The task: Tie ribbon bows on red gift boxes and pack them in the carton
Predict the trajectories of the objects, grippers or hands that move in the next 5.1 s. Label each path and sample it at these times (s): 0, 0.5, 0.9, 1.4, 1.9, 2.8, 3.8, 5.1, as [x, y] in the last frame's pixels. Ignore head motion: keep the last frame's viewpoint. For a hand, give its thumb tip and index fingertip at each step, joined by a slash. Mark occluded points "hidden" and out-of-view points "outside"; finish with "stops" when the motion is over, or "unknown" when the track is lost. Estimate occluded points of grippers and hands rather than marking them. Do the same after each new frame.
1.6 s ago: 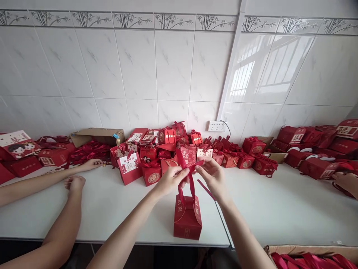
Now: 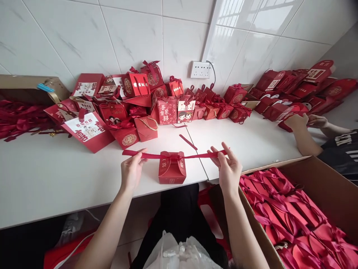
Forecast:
left hand: [141, 153]/[146, 156] [158, 160]/[156, 165] [160, 162]/[152, 169] [159, 163]/[151, 170] [158, 168]/[163, 166] [170, 152]/[170, 151] [169, 159]/[168, 161] [164, 161]/[167, 162]
right hand: [219, 151]/[221, 143] [190, 158]/[189, 165] [184, 168]/[189, 171] [184, 160]/[182, 166] [175, 158]/[170, 160] [172, 161]/[179, 158] [175, 161]/[175, 162] [182, 162]/[180, 166]

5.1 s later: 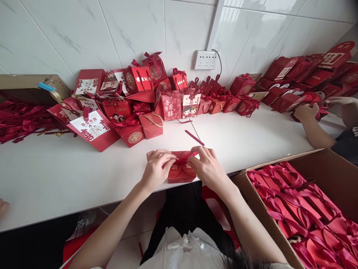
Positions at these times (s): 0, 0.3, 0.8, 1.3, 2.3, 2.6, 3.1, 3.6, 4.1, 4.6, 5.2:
left hand: [172, 158]/[175, 159] [169, 166]/[172, 165] [172, 169]/[175, 171] [173, 167]/[167, 162] [172, 162]/[166, 172] [172, 164]/[167, 173] [173, 164]/[175, 156] [174, 165]/[186, 159] [173, 165]/[184, 157] [174, 165]/[185, 160] [173, 165]/[185, 160]
right hand: [191, 159]/[189, 163] [197, 162]/[195, 167] [188, 167]/[191, 172] [187, 163]/[194, 169] [195, 164]/[196, 168] [196, 157]/[197, 164] [184, 148]/[186, 142] [194, 167]/[195, 167] [189, 163]/[189, 165] [193, 163]/[193, 160] [187, 168]/[189, 166]

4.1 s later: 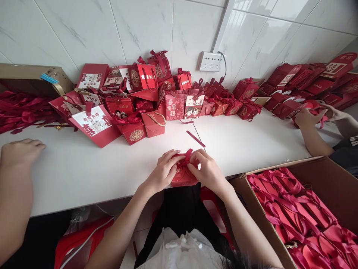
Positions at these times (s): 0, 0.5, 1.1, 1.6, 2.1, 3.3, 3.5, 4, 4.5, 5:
left hand: [174, 165]/[186, 158] [175, 165]/[186, 161] [175, 165]/[186, 161] [174, 166]/[186, 161] [174, 165]/[185, 161] [174, 165]/[187, 160] [174, 163]/[180, 154] [175, 163]/[166, 174] [172, 162]/[166, 171] [185, 166]/[184, 164]
right hand: [191, 163]/[191, 165] [194, 163]/[195, 161] [188, 168]/[190, 167] [192, 163]/[193, 163] [191, 161]/[190, 161] [195, 166]/[196, 166] [194, 163]/[200, 167] [193, 161]/[199, 171] [199, 161]/[202, 171] [198, 154]/[198, 156]

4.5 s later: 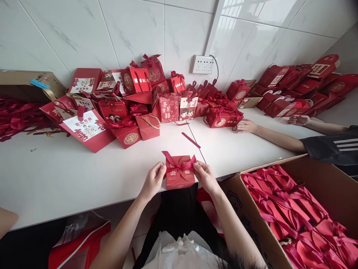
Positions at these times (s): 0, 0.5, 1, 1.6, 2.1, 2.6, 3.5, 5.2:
red gift box with rounded flaps and ribbon: [180, 172] [183, 172] [180, 173] [221, 163] outside outside hidden hidden
red gift box with gold emblem and bow: [218, 119] [218, 119] [218, 119] [218, 119] [218, 119] [218, 119] [218, 119] [216, 127]
left hand: [166, 165]/[161, 174] [179, 168]/[178, 166] [176, 167]/[176, 158] [174, 160]/[174, 158] [247, 195]/[256, 192] [244, 197]/[255, 197] [240, 201]/[260, 201] [230, 213]/[239, 209]
right hand: [193, 162]/[196, 172] [192, 155]/[192, 157] [187, 151]/[188, 149] [239, 159]/[213, 158] outside outside unknown

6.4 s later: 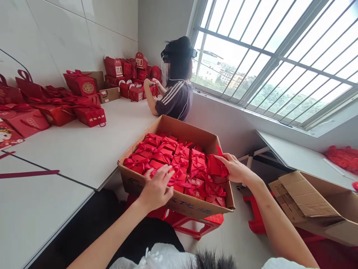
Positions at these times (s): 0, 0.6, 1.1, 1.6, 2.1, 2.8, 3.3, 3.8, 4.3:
red gift box with gold emblem and bow: [218, 166] [212, 172] hidden hidden hidden hidden hidden hidden hidden
small red gift box with cord handle: [91, 115] [91, 115] [87, 117] [97, 118] [152, 153] [213, 155] [210, 160] hidden hidden
left hand: [174, 184]/[178, 172] [196, 186]/[197, 175] unknown
right hand: [227, 174]/[214, 156] [208, 172]/[200, 159] [86, 123]/[97, 110] [97, 116]/[91, 128] [157, 168]/[162, 137] [220, 164]/[218, 149] [219, 168]/[210, 153] [191, 143]/[193, 141] outside

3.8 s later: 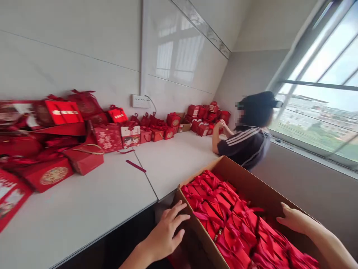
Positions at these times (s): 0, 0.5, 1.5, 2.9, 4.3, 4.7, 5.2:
tapered red gift box with gold medallion and bow: [49, 172] [49, 172] [49, 172] [142, 175] hidden hidden [169, 191]
red gift box with white illustrated flap: [11, 198] [11, 198] [11, 198] [11, 198] [11, 198] outside [91, 212]
left hand: [179, 229]/[191, 217] [72, 233]/[85, 223] [8, 246]/[9, 245] [93, 200]/[93, 212] [3, 216]/outside outside [44, 232]/[52, 215]
right hand: [263, 204]/[265, 202] [83, 174]/[91, 153] [113, 180]/[113, 166] [154, 167]/[140, 170] unknown

